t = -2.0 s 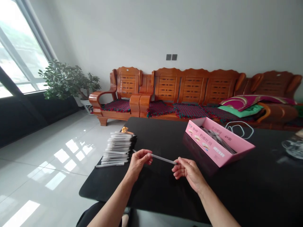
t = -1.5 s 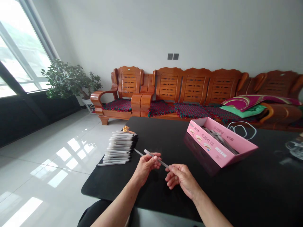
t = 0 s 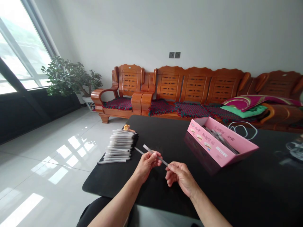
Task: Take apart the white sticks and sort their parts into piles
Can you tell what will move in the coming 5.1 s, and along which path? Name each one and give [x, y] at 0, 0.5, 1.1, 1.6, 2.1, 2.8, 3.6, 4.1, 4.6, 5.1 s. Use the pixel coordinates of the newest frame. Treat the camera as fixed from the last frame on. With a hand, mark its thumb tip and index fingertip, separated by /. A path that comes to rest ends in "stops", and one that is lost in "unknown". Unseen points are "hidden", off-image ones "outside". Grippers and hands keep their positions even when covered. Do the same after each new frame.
white pen barrel: [156, 155] [155, 155] [155, 155] [156, 155] [143, 147] [144, 149] [148, 150] [142, 145] [153, 153] [159, 157]
thin pen refill: hidden hidden hidden hidden [159, 154] [161, 156] [165, 158] [172, 159] stops
small black pen tip: hidden hidden hidden hidden [170, 165] [173, 159] [164, 153] stops
left hand: [157, 153]/[160, 155] [156, 153]/[160, 155] [156, 153]/[160, 155] [156, 152]/[160, 155] [145, 146]/[148, 147] [146, 147]/[149, 148] [150, 147]/[152, 148] [145, 144]/[147, 144] [154, 151]/[157, 151] [157, 153]/[161, 151]
right hand: [170, 164]/[168, 170] [170, 162]/[166, 169] [170, 162]/[166, 169] [170, 163]/[166, 170] [171, 164]/[170, 168] [174, 160]/[174, 160] [175, 159]/[172, 157] [181, 164]/[179, 167] [177, 164]/[177, 167] [167, 168]/[165, 174]

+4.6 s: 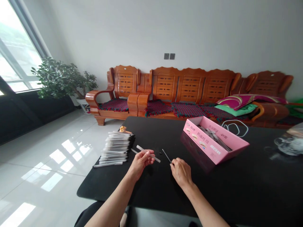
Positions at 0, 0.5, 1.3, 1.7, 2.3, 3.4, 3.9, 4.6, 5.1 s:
white pen barrel: [149, 154] [154, 158] [158, 163] [160, 163] [163, 167] [190, 157] [192, 158] stops
white pen barrel: [136, 153] [136, 153] [136, 153] [136, 153] [136, 153] [136, 153] [140, 155] [143, 153] [149, 157]
small white pen cap: hidden hidden hidden hidden [143, 149] [148, 156] [151, 150] [154, 149] [154, 149]
left hand: [150, 152]/[153, 152] [153, 153]/[157, 151] [155, 155]/[158, 158] [154, 153]/[158, 156] [143, 146]/[145, 148] [150, 151]/[150, 151] [149, 150]/[151, 146] [147, 154]/[149, 154] [146, 149]/[149, 147]
right hand: [173, 163]/[173, 167] [163, 169]/[161, 175] [160, 166]/[161, 177] [160, 166]/[161, 171] [161, 168]/[162, 173] [188, 154]/[189, 156] [170, 160]/[171, 164] [167, 162]/[165, 159] [161, 165]/[154, 175]

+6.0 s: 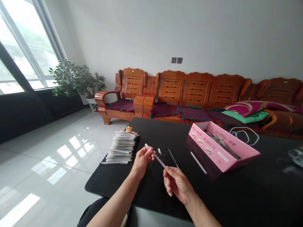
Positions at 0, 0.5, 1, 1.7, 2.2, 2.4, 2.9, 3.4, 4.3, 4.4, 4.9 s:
white pen barrel: [156, 156] [156, 156] [156, 156] [156, 156] [153, 156] [153, 156] [146, 149] [165, 164] [193, 159] stops
thin pen refill: hidden hidden hidden hidden [165, 167] [165, 166] [179, 156] [177, 159] stops
left hand: [152, 149]/[153, 149] [152, 149]/[153, 149] [152, 149]/[153, 149] [152, 149]/[152, 149] [150, 150]/[149, 151] [151, 150]/[150, 152] [142, 145]/[142, 144] [165, 161]/[165, 160] [153, 150]/[154, 153] [155, 153]/[154, 153] [153, 157]/[153, 151]
right hand: [168, 167]/[164, 175] [167, 169]/[165, 174] [169, 165]/[165, 174] [168, 168]/[165, 174] [170, 162]/[170, 163] [167, 163]/[165, 166] [186, 163]/[186, 168] [167, 168]/[163, 175] [191, 159]/[191, 160] [192, 160]/[192, 161] [193, 162]/[190, 160]

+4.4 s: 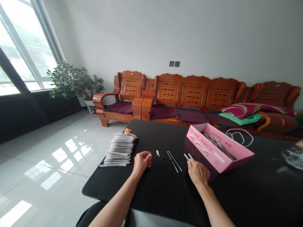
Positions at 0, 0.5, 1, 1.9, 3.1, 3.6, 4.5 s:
white pen barrel: [192, 159] [192, 159] [198, 160] [205, 163] stops
white pen barrel: [191, 162] [191, 162] [196, 160] [199, 161] stops
white pen barrel: hidden hidden hidden hidden hidden [146, 152] [156, 157]
small white pen cap: [150, 155] [150, 155] [154, 152] stops
pink cardboard box: [219, 147] [219, 147] [219, 147] [220, 146] [225, 155] stops
left hand: [153, 155]/[153, 155] [151, 159]/[152, 153] [155, 161]/[159, 154] [152, 159]/[157, 153] [124, 155]/[126, 153] [152, 155]/[155, 156] [159, 157]/[162, 160]
right hand: [190, 161]/[190, 162] [191, 164]/[188, 161] [196, 162]/[193, 160] [217, 152]/[222, 144] [179, 164]/[175, 161] [170, 166]/[166, 170] [170, 165]/[164, 174]

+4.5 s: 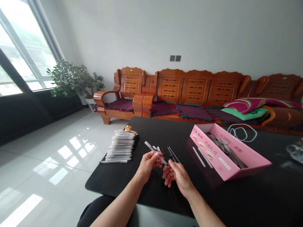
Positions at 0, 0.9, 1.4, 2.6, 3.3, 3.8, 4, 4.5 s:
white pen barrel: [156, 153] [156, 154] [155, 154] [151, 154] [146, 149] [151, 152] [160, 157] [165, 170]
thin pen refill: hidden hidden hidden [163, 163] [163, 160] [181, 156] stops
left hand: [159, 153]/[162, 156] [158, 153]/[161, 157] [158, 154]/[161, 156] [155, 153]/[157, 156] [149, 148]/[151, 150] [155, 152]/[155, 151] [163, 158]/[163, 158] [158, 153]/[161, 155]
right hand: [170, 161]/[165, 170] [166, 164]/[166, 169] [169, 161]/[165, 169] [171, 160]/[171, 161] [171, 164]/[170, 171] [190, 163]/[190, 166] [178, 159]/[177, 165] [169, 165]/[161, 172]

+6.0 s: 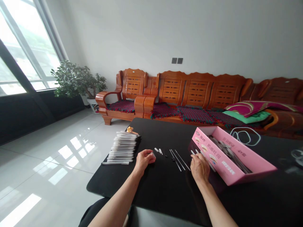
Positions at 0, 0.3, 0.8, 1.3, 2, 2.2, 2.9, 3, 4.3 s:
white pen barrel: [116, 163] [116, 163] [116, 163] [115, 164] [147, 157] [152, 157] [157, 157] stops
left hand: [155, 153]/[153, 152] [155, 152]/[153, 148] [128, 153]/[131, 152] [121, 164]/[124, 163] [147, 148]/[147, 146] [146, 147]/[147, 146] [158, 153]/[160, 156] stops
right hand: [195, 158]/[191, 156] [188, 160]/[186, 158] [190, 160]/[187, 156] [189, 160]/[188, 156] [173, 166]/[169, 166] [169, 166]/[162, 174] [170, 165]/[164, 175] [169, 166]/[165, 175] [169, 165]/[166, 172]

